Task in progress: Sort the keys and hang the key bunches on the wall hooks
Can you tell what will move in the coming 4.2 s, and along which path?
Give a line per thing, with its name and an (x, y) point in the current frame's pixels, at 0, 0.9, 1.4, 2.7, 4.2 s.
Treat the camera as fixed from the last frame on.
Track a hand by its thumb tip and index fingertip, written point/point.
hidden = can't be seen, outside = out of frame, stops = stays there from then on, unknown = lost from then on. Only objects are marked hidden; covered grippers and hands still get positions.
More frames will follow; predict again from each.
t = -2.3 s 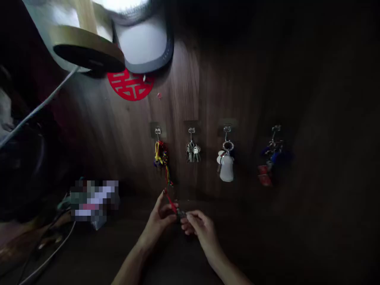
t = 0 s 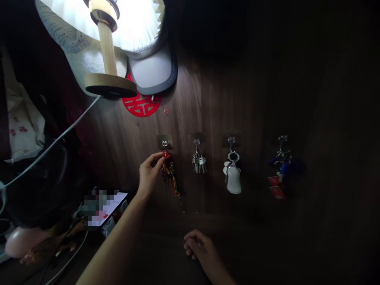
left hand: (165, 158)/(164, 154) (167, 167)/(162, 162) (168, 186)/(162, 179) (120, 251)/(136, 211) (174, 166)/(164, 161)
right hand: (187, 237)/(185, 242) (184, 241)/(184, 246) (185, 241)/(185, 247) (263, 236)/(248, 204) (197, 259)/(190, 256)

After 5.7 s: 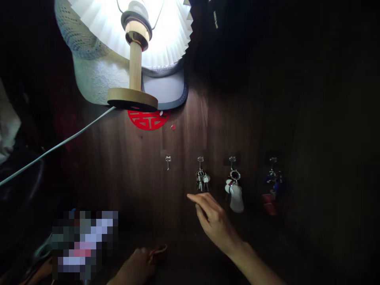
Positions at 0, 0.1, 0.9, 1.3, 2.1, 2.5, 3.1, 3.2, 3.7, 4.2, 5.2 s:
key bunch with red and yellow cords: hidden (156, 252) (140, 269) stops
bunch of silver keys: (203, 181) (203, 181) (199, 175) (200, 178) (201, 184) (197, 180) (197, 172) (202, 174) (197, 175) (177, 278) hidden
right hand: (200, 203)/(186, 193) (214, 194)/(206, 183) (216, 179)/(205, 170) (211, 171)/(199, 162) (213, 166)/(201, 162) (217, 166)/(203, 163) (219, 166)/(207, 163) (219, 167)/(206, 162) (221, 169)/(206, 163) (260, 195)/(250, 182) (265, 175)/(246, 167)

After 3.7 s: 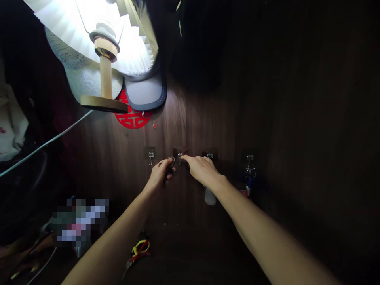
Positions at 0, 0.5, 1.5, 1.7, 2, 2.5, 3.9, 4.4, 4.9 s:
bunch of silver keys: (172, 169) (153, 255) hidden hidden hidden hidden hidden hidden hidden
key ring with grey-white fob and round tags: (210, 196) (210, 196) (212, 187) (212, 187) (214, 185) (178, 255) hidden hidden (135, 274)
key bunch with blue fobs and red tags: (250, 180) (250, 180) (250, 180) (250, 180) (250, 180) (250, 180) (258, 186) (262, 190) (205, 259)
left hand: (173, 162)/(173, 167) (160, 237)/(163, 233) (223, 178)/(220, 180) (222, 177)/(219, 180) (226, 172)/(225, 175) (190, 246)/(189, 244) (272, 179)/(267, 183) (270, 181)/(268, 184) (208, 254)/(205, 243)
right hand: (192, 163)/(181, 158) (227, 188)/(220, 176) (233, 170)/(218, 163) (225, 165)/(212, 159) (223, 166)/(212, 160) (242, 184)/(225, 171) (270, 175)/(256, 160) (267, 155)/(253, 161) (243, 224)/(236, 212)

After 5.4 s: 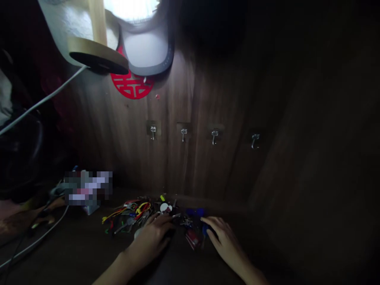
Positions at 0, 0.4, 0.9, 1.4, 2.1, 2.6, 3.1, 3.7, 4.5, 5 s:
key bunch with red and yellow cords: (131, 215) (131, 215) (131, 215) (131, 215) (131, 215) (122, 209) (119, 205) (115, 202) stops
key bunch with blue fobs and red tags: (194, 226) (175, 222) (163, 210) (138, 194) stops
key with a yellow tag: (163, 199) (163, 199) (163, 199) (163, 199) (163, 199) (163, 199) (163, 199) (163, 199) (160, 198) (146, 207)
left hand: (165, 241)/(178, 230) (148, 253)/(157, 253) (133, 217)/(139, 218) (105, 179)/(111, 200) (114, 185)/(120, 206) (145, 217)/(152, 207) (142, 211)/(142, 218) (139, 207)/(138, 214) (139, 208)/(145, 202) (140, 207)/(144, 205)
right hand: (208, 230)/(199, 221) (183, 227)/(178, 214) (181, 207)/(179, 202) (186, 189)/(173, 209) (185, 191)/(176, 207) (168, 199)/(166, 192) (159, 205)/(156, 201) (167, 204)/(165, 201) (160, 197)/(159, 200) (146, 204)/(146, 209)

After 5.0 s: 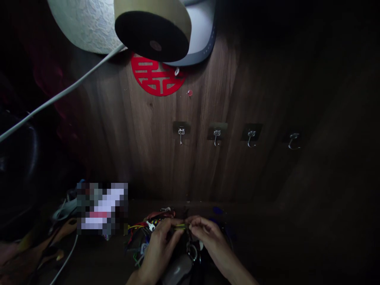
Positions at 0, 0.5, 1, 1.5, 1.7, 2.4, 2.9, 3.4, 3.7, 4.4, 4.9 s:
key with a yellow tag: (182, 226) (190, 227) (185, 230) (208, 197) (216, 171) (214, 153) stops
left hand: (182, 230)/(184, 226) (186, 237)/(189, 234) (187, 238)/(188, 230) (181, 232)/(183, 228) (179, 232)/(183, 229) (178, 234)/(182, 232) (178, 234)/(183, 232) (178, 234)/(184, 234) (181, 237)/(186, 238) (177, 229)/(181, 227) (179, 228)/(183, 219)
right hand: (192, 227)/(191, 232) (198, 219)/(198, 223) (190, 222)/(187, 225) (213, 187)/(210, 191) (223, 163)/(220, 166) (220, 146)/(219, 148) (218, 154)/(219, 155) (212, 196)/(212, 198) (198, 213)/(194, 214) (192, 219)/(183, 215) (195, 218)/(183, 217)

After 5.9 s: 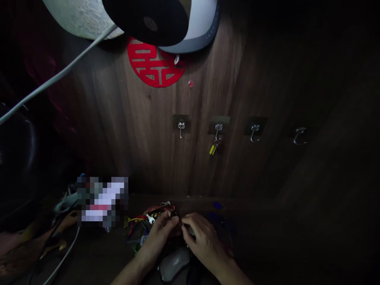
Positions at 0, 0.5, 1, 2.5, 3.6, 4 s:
small dark key on a ring: (179, 221) (184, 218) (186, 222) (209, 191) (219, 151) (218, 150)
left hand: (179, 217)/(178, 221) (175, 213)/(179, 221) (183, 223)/(183, 220) (186, 240)/(191, 242) stops
right hand: (186, 227)/(180, 226) (194, 217)/(193, 219) (193, 214)/(194, 217) (213, 186)/(210, 189) (222, 145)/(220, 147) (222, 163)/(220, 163)

